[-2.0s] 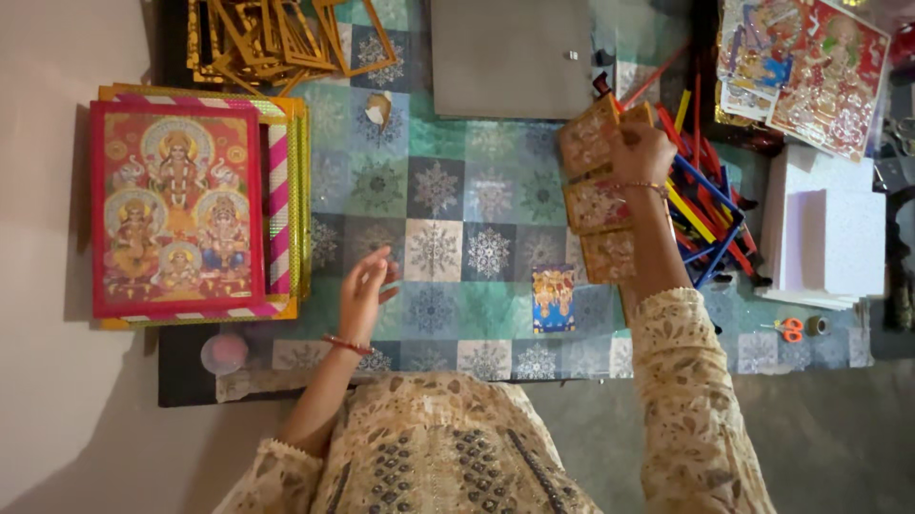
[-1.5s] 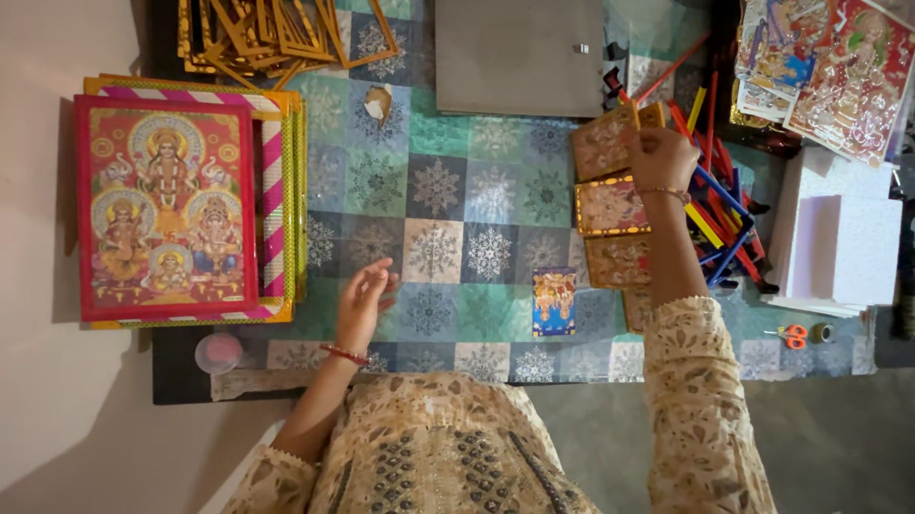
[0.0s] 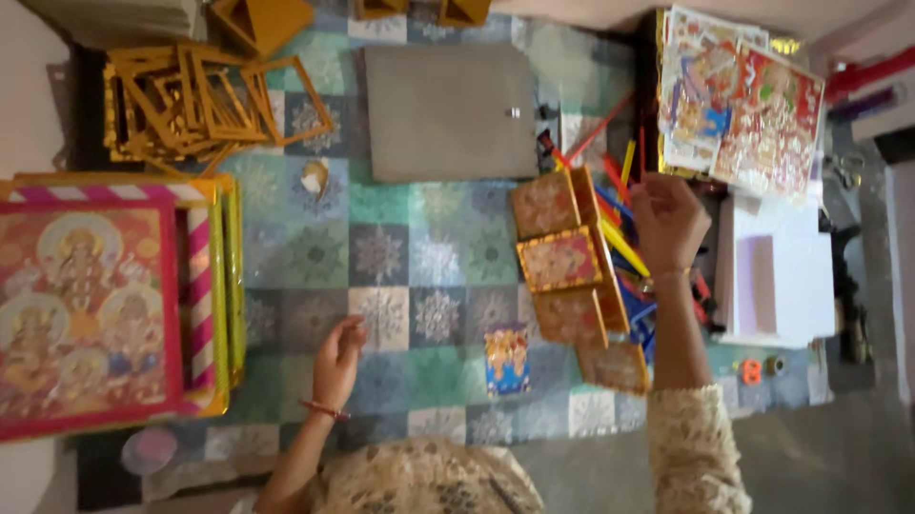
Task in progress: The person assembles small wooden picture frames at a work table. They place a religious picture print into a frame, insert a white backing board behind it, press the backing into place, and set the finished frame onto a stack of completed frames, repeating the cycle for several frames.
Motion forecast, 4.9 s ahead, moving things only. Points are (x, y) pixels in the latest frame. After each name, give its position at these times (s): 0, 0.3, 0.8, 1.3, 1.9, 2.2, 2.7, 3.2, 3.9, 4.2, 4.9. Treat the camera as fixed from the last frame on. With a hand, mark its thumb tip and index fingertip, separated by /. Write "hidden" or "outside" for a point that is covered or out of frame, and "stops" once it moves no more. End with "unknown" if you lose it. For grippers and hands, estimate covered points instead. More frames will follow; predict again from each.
small gold picture frame: (293, 100) (293, 100) (284, 99) (407, 317) (398, 348) (400, 345) (393, 338) (392, 336) (398, 324) (390, 329) (389, 325)
clear plastic sheet: hidden hidden hidden hidden (547, 67) (553, 68) (616, 68) (438, 339) (407, 315) (426, 323) (399, 316)
left hand: (360, 333)/(362, 322) (376, 305)/(377, 293) (312, 144)/(308, 138) (376, 393)/(393, 371) (379, 413)/(389, 399) (382, 411)/(390, 397) (380, 403)/(397, 384) (372, 346)/(359, 328) (377, 337)/(373, 319) (368, 338)/(365, 317) (369, 343)/(367, 320)
right hand: (639, 190)/(647, 180) (572, 119)/(580, 103) (542, 159)/(546, 140) (595, 123)/(605, 111) (549, 110)/(577, 51) (564, 101)/(587, 47) (642, 60)/(644, 57) (453, 346)/(450, 336) (430, 319)/(429, 309) (455, 324)/(453, 316) (424, 318)/(423, 309)

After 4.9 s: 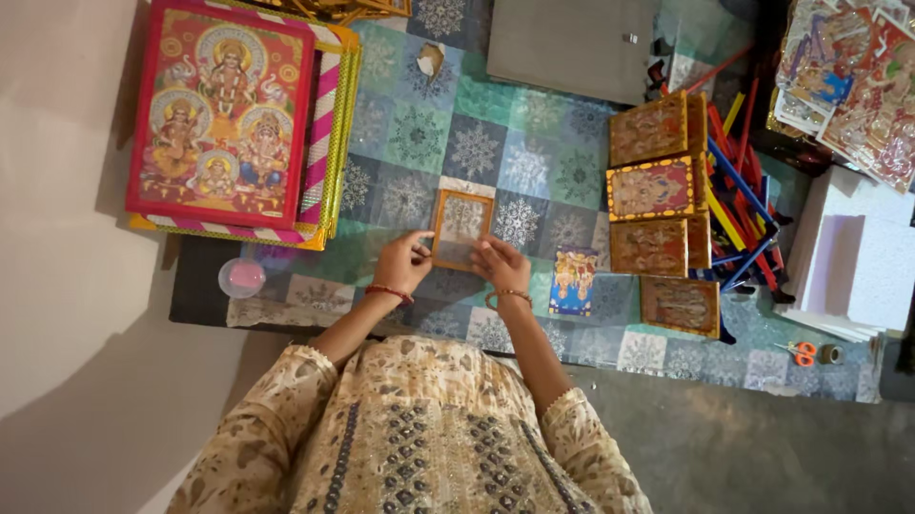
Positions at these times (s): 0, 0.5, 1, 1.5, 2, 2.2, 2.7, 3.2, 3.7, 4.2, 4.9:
left hand: (429, 257)/(432, 234) (430, 256)/(433, 234) (448, 259)/(439, 238) (445, 261)/(439, 241) (443, 260)/(437, 246) (441, 260)/(438, 245) (443, 263)/(442, 251) (433, 254)/(444, 247) (434, 260)/(446, 252) (434, 262)/(444, 254) (436, 263)/(431, 249)
right hand: (486, 244)/(484, 238) (481, 244)/(488, 238) (482, 240)/(498, 241) (497, 245)/(508, 241) (482, 271)/(484, 265) (484, 271)/(485, 265) (472, 271)/(477, 260) stops

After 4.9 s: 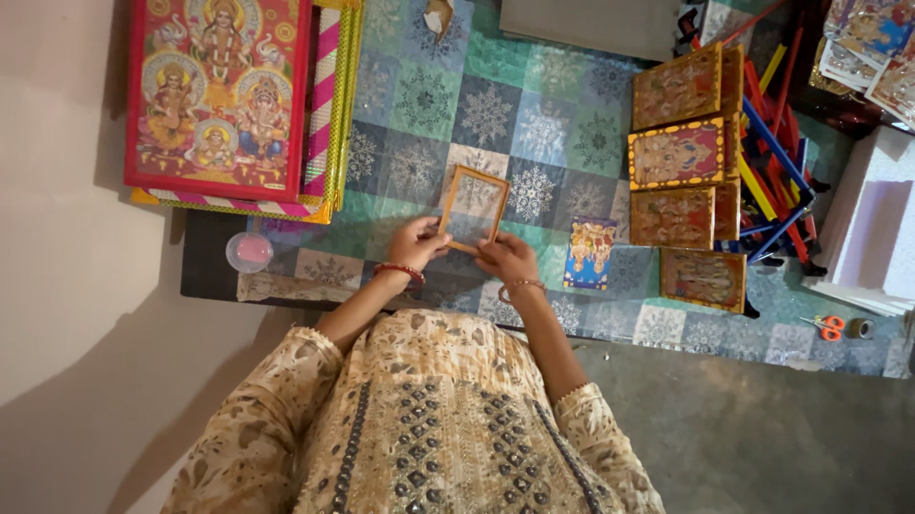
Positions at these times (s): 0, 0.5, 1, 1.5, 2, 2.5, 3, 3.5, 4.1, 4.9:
blue deity print with white back: (589, 254) (589, 254) (585, 256) (581, 254) (582, 252) (491, 245) (476, 213) (479, 201) stops
left hand: (447, 235)/(442, 221) (452, 236)/(442, 202) (452, 233)/(442, 192) (445, 236)/(433, 201) (440, 235)/(427, 204) (456, 228)/(459, 224) (459, 222)/(449, 207) stops
right hand: (485, 243)/(487, 235) (484, 240)/(498, 230) (558, 268)/(601, 243) (562, 257)/(617, 238) (563, 256)/(618, 232) (514, 261)/(503, 248) (491, 247)/(512, 234) (490, 235)/(510, 229) (493, 239)/(506, 237) (492, 237)/(500, 238)

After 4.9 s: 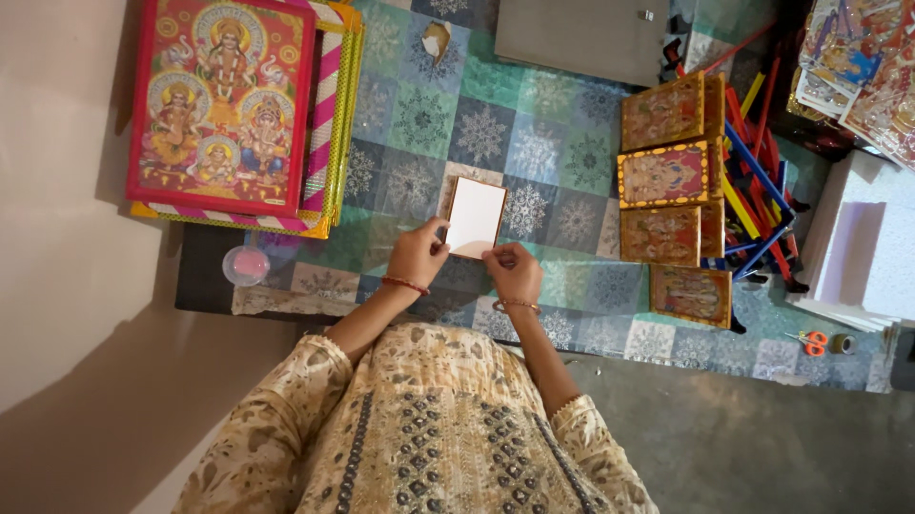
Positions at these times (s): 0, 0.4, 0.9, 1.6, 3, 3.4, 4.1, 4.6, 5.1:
orange frame backing with stand: hidden hidden hidden hidden (456, 60) (468, 181) (526, 149) (513, 133) (532, 145)
stack of orange frame backings: hidden hidden hidden outside (447, 32) (459, 175) (442, 137) outside outside
left hand: (448, 244)/(447, 228) (446, 244)/(447, 227) (445, 245)/(451, 227) (448, 148)/(443, 111) (453, 50)/(439, 23) (441, 184)/(464, 184) (432, 140)/(447, 144) outside (377, 49)/(395, 56)
right hand: (486, 253)/(494, 254) (485, 254)/(494, 255) (485, 254)/(496, 255) (515, 229)/(520, 233) (533, 238)/(530, 240) (478, 234)/(500, 198) (511, 210)/(520, 189) (507, 179)/(516, 161) (526, 190)/(535, 172)

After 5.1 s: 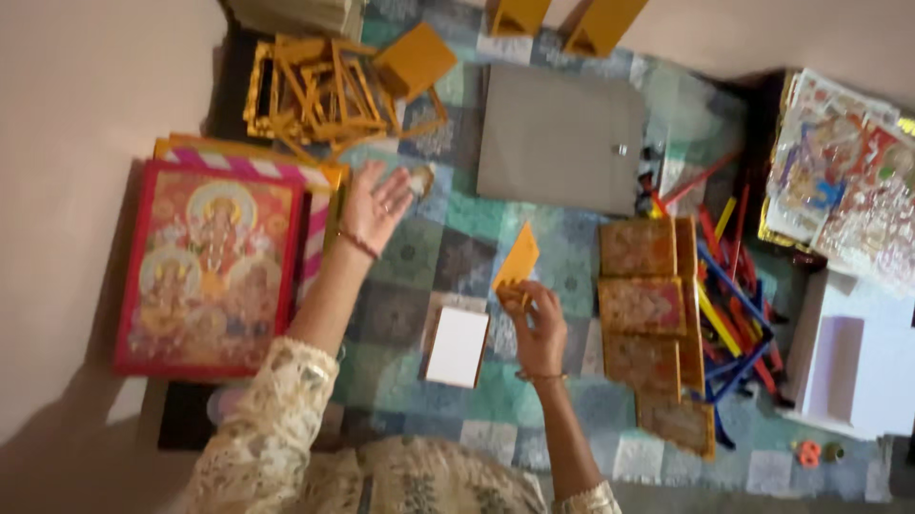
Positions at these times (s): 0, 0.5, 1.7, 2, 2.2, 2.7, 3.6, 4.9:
small gold picture frame: (457, 347) (457, 347) (461, 339) (464, 337) (461, 336) (457, 336) (455, 325) (459, 317)
orange frame backing with stand: (516, 263) (464, 351) (460, 317) (463, 316) (462, 317) (458, 319) (456, 310) (459, 308)
left hand: (368, 168)/(386, 168) (419, 347)/(415, 328) (438, 332)/(437, 309) (443, 329)/(440, 309) (441, 326)/(438, 305) (436, 328)/(432, 304) (437, 332)/(433, 307) (445, 344)/(431, 311)
right hand: (511, 306)/(519, 289) (466, 388)/(464, 374) (465, 360)/(469, 337) (468, 360)/(474, 337) (467, 362)/(472, 337) (466, 364)/(468, 338) (466, 351)/(482, 324) (465, 349)/(468, 335)

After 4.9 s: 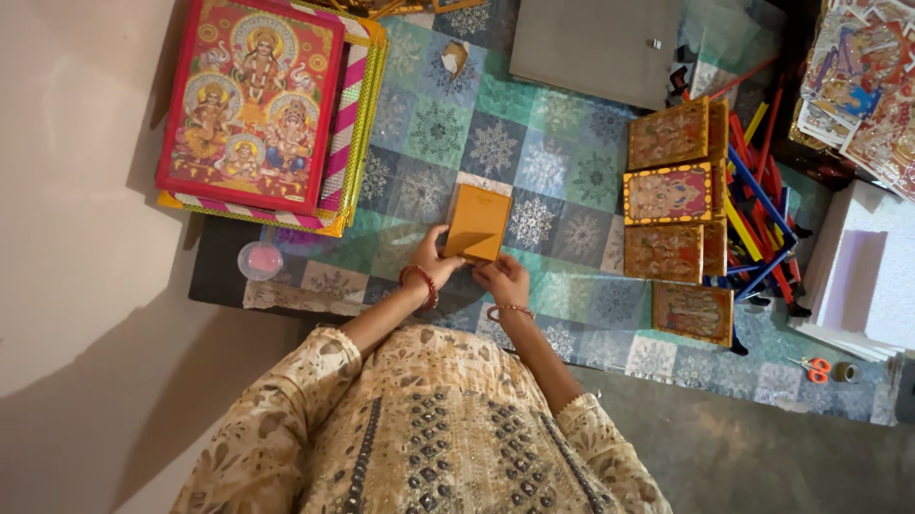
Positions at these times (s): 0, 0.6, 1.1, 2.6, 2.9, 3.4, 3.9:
framed picture with yellow dotted border: (668, 194) (668, 194) (668, 194) (668, 194) (668, 194) (668, 194) (648, 193)
small gold picture frame: (479, 224) (476, 220) (493, 209) outside outside outside outside
orange frame backing with stand: (478, 223) (476, 220) (493, 211) hidden hidden hidden hidden
gold framed deity picture: (668, 134) (668, 134) (668, 134) (668, 134) (668, 134) (644, 156) (636, 144)
gold framed deity picture: (663, 253) (663, 253) (663, 253) (663, 253) (663, 253) (650, 271) (635, 273)
gold framed deity picture: (718, 130) (718, 130) (718, 130) (718, 130) (718, 130) (690, 154) (668, 145)
left hand: (463, 257)/(450, 226) (447, 237)/(441, 225) (468, 203)/(462, 192) outside outside (637, 240)/(715, 219) (646, 231)/(660, 207)
right hand: (482, 263)/(485, 252) (490, 258)/(486, 242) (516, 211)/(514, 200) (613, 143)/(639, 118) (692, 254)/(736, 236) (660, 296)/(713, 283) (646, 296)/(666, 301)

